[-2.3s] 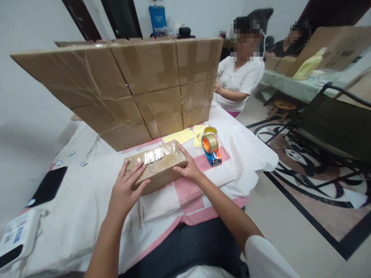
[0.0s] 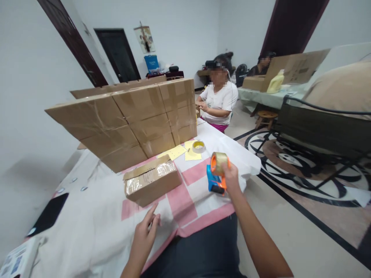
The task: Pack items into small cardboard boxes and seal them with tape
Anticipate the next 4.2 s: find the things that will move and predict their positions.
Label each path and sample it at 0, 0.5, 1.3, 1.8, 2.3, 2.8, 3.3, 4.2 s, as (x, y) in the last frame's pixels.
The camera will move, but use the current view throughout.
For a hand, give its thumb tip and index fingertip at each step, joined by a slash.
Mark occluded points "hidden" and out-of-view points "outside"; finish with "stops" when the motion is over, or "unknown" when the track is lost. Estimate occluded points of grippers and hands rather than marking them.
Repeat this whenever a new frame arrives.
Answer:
orange and blue tape dispenser: (218, 173) (203, 163) stops
left hand: (159, 217)/(158, 205) (154, 196)/(155, 197) (144, 195)/(138, 186) (148, 188)/(148, 177) (146, 188)/(151, 179) (147, 188)/(152, 179) (147, 189)/(152, 179) (146, 189)/(149, 182)
right hand: (225, 162)/(219, 165) (194, 167)/(197, 160) (151, 175)/(154, 174) (149, 168)/(150, 169) (197, 140)/(196, 141) (204, 145)/(204, 145) (200, 141)/(203, 143) (201, 128)/(200, 133)

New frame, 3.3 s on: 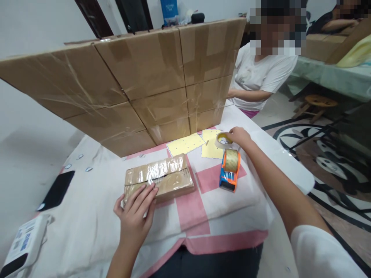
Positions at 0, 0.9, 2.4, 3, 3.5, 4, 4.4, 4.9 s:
small taped cardboard box: (159, 179) (158, 179) (154, 182) (148, 191) (161, 168) (253, 118) (243, 110) (241, 107)
left hand: (152, 199)/(158, 189) (150, 196)/(155, 189) (157, 207)/(149, 190) (172, 207)/(151, 202) unknown
right hand: (225, 134)/(229, 137) (236, 118)/(232, 125) (185, 183)/(183, 165) (177, 199)/(172, 183) (196, 192)/(199, 166) (256, 133)/(264, 124) (247, 138)/(256, 128) (254, 137)/(259, 132)

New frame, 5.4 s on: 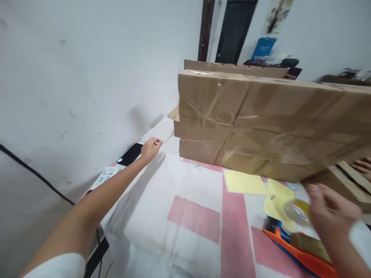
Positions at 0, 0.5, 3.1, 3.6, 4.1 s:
small cardboard box with notched flaps: (175, 120) (173, 115) (183, 196) (201, 204) (194, 219)
left hand: (164, 142)/(164, 145) (168, 114)/(168, 117) (159, 174)/(158, 180) (186, 211)/(184, 207) (171, 197)/(164, 200)

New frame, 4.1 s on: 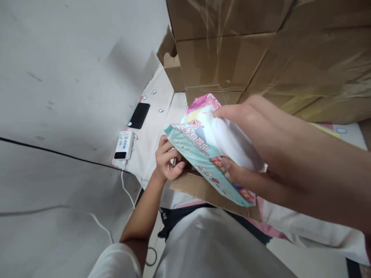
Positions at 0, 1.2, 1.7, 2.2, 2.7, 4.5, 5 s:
orange and blue tape dispenser: (331, 188) (331, 188) (331, 188) (331, 188) (338, 194) hidden (339, 230)
small cardboard box with notched flaps: (206, 188) (219, 166) (218, 165) (216, 161) (214, 156) (211, 155) (211, 155)
teal and pink wet wipes pack: (213, 151) (204, 160) (220, 164) hidden hidden hidden hidden
left hand: (181, 159)/(177, 159) (170, 154)/(178, 156) (180, 176)/(187, 157) (194, 161)/(188, 143) (218, 176)/(225, 157) unknown
right hand: (221, 161)/(214, 119) (215, 170)/(214, 164) (260, 165)/(268, 143) (261, 166)/(256, 172) (352, 203)/(357, 206) unknown

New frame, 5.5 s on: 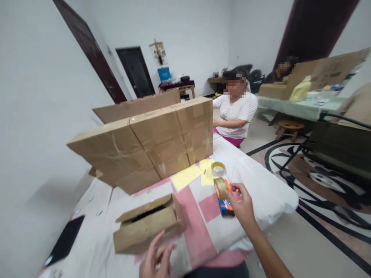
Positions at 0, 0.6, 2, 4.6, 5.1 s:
left hand: (170, 239)/(165, 231) (152, 235)/(150, 226) (146, 232)/(149, 218) unknown
right hand: (223, 189)/(227, 187) (158, 218)/(159, 223) (149, 204)/(152, 203) (215, 153)/(216, 152) (213, 153)/(213, 151)

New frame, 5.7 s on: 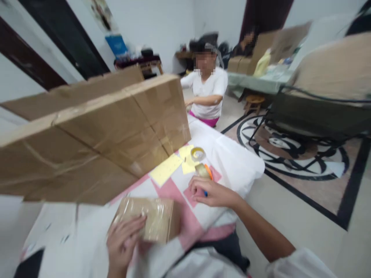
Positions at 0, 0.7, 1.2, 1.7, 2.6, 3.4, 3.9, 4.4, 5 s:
small cardboard box with notched flaps: (146, 219) (145, 214) (146, 219) (145, 214) (155, 202) (224, 139) (203, 127) stops
small cardboard box with notched flaps: (46, 199) (46, 199) (46, 199) (46, 199) (46, 199) (46, 199) (46, 199) (46, 199) (49, 186)
left hand: (136, 228)/(143, 223) (128, 221)/(132, 229) (130, 226)/(136, 226) unknown
right hand: (194, 197)/(194, 196) (173, 230)/(173, 231) (171, 234)/(170, 217) (168, 239)/(168, 217) (177, 236)/(175, 215) (233, 156)/(236, 147) (212, 136)/(214, 130) (187, 146)/(192, 152) (63, 223)/(62, 222)

